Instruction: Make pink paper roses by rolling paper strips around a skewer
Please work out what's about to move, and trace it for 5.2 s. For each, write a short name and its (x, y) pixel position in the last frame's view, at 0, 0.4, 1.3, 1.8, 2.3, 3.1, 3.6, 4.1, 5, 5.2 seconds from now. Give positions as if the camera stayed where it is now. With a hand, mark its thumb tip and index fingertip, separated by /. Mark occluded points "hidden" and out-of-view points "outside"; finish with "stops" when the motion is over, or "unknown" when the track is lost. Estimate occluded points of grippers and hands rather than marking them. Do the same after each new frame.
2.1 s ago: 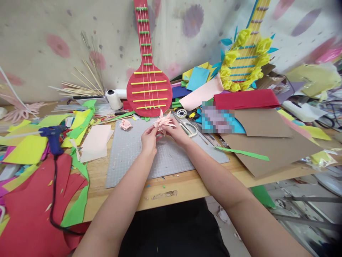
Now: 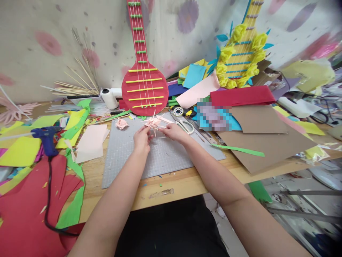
spiky pink paper flower: (153, 124) (152, 123) (152, 124) (151, 123) (150, 125) (152, 129) (153, 132) (154, 133) (154, 129) (153, 128)
left hand: (151, 126)/(149, 125) (150, 125)/(148, 125) (153, 128)/(149, 125) (150, 125)/(148, 125) (150, 125)/(147, 123) (138, 126)/(138, 123) (146, 130)/(151, 128) (152, 134)/(155, 132) (150, 131)/(147, 131) (149, 129)/(147, 129)

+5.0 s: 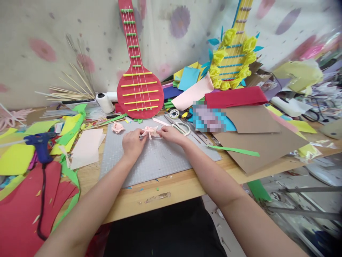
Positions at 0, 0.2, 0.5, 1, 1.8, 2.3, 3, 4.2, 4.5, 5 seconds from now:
spiky pink paper flower: (150, 131) (149, 131) (147, 132) (145, 132) (142, 132) (141, 131) (139, 132) (139, 127) stops
left hand: (146, 134)/(143, 134) (145, 132)/(143, 132) (143, 132)/(142, 133) (141, 133)/(141, 134) (140, 132)/(140, 133) (139, 133)/(139, 134) (137, 133)/(137, 133) (137, 130)/(135, 130) stops
right hand: (156, 131)/(160, 138) (154, 131)/(159, 138) (152, 132)/(156, 140) (151, 133)/(154, 143) (149, 134)/(143, 130) (145, 136)/(140, 131) (148, 138)/(139, 130) (146, 138)/(138, 131) (144, 137)/(144, 131) (144, 136)/(148, 135)

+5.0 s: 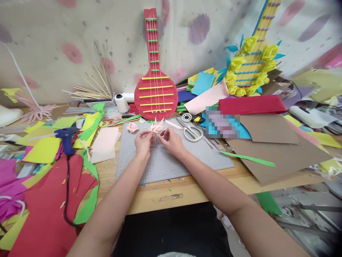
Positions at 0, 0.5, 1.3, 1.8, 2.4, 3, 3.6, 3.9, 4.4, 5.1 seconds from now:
spiky pink paper flower: (157, 128) (154, 129) (153, 130) (151, 128) (152, 130) (152, 130) (153, 129) (152, 131) (149, 128) (154, 128)
thin wooden skewer: hidden hidden (157, 136) (156, 134) (157, 136) (157, 135) (159, 134) (158, 134) (156, 134) (162, 130)
right hand: (158, 137)/(162, 136) (157, 137)/(161, 142) (157, 137)/(158, 143) (157, 136)/(158, 139) (157, 137)/(159, 140) (157, 137)/(157, 140) (160, 135)/(160, 138) (159, 136)/(160, 139) (159, 137)/(161, 137) (160, 134)/(162, 135)

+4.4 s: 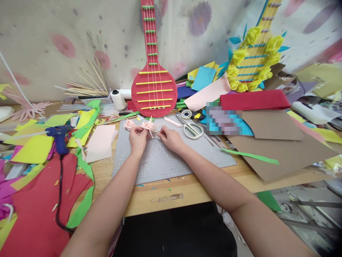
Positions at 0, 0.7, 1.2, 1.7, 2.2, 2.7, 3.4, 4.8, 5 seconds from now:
spiky pink paper flower: (148, 126) (153, 126) (157, 126) (159, 126) (159, 127) (161, 126) (161, 128) (157, 127) (156, 128)
thin wooden skewer: (155, 131) (161, 127) (161, 120) (164, 126) (165, 128) (166, 125) (167, 130) (164, 131) (156, 132)
left hand: (148, 129)/(142, 129) (149, 129)/(142, 127) (156, 132)/(156, 125) (161, 133)/(163, 128) (162, 133)/(163, 128) (160, 133)/(162, 127) (160, 133)/(161, 129) (158, 131)/(158, 134) (154, 129)/(155, 129)
right hand: (158, 135)/(160, 135) (159, 132)/(160, 133) (162, 129)/(164, 132) (163, 130)/(165, 134) (162, 130)/(164, 133) (164, 129)/(165, 130) (162, 133)/(159, 132) stops

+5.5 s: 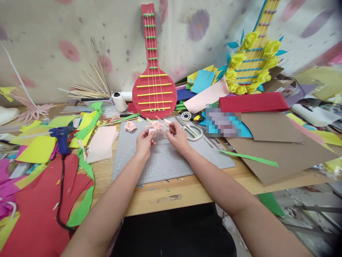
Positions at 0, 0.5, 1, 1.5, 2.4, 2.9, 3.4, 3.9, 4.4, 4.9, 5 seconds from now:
spiky pink paper flower: (157, 126) (152, 126) (154, 127) (153, 127) (151, 123) (149, 122) (149, 125) stops
thin wooden skewer: (164, 124) (156, 133) (157, 133) (156, 134) stops
left hand: (156, 130)/(153, 131) (150, 131)/(148, 130) (153, 132)/(152, 130) (152, 131)/(151, 131) (148, 128)/(145, 129) stops
right hand: (166, 131)/(167, 128) (160, 135)/(161, 136) (160, 134)/(162, 137) (159, 134)/(160, 139) (156, 136)/(157, 139) (156, 136)/(157, 139) (157, 136)/(157, 142) (156, 138)/(156, 141) (156, 137)/(158, 141) stops

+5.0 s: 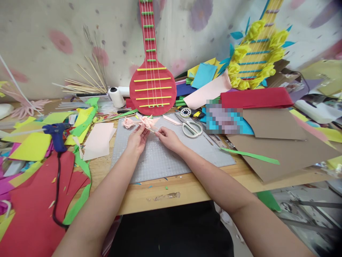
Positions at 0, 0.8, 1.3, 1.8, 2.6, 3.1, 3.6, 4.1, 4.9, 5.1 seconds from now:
spiky pink paper flower: (147, 123) (146, 123) (145, 123) (145, 122) (149, 126) (149, 125) (150, 125) (150, 126) (143, 126) (137, 125)
left hand: (144, 125)/(143, 124) (145, 125)/(139, 128) (146, 125)/(138, 127) (145, 125)/(139, 126) (146, 129)/(146, 127) (146, 128)/(145, 127) (150, 131)/(144, 127) (147, 130)/(146, 127) (140, 125)/(142, 124) (134, 123)/(136, 123)
right hand: (155, 132)/(157, 136) (155, 134)/(159, 136) (156, 132)/(160, 136) (156, 131)/(160, 137) (157, 136)/(163, 138) (157, 135)/(162, 138) (156, 135)/(162, 139) (156, 135)/(161, 138) (160, 136)/(162, 136) (165, 131)/(165, 130)

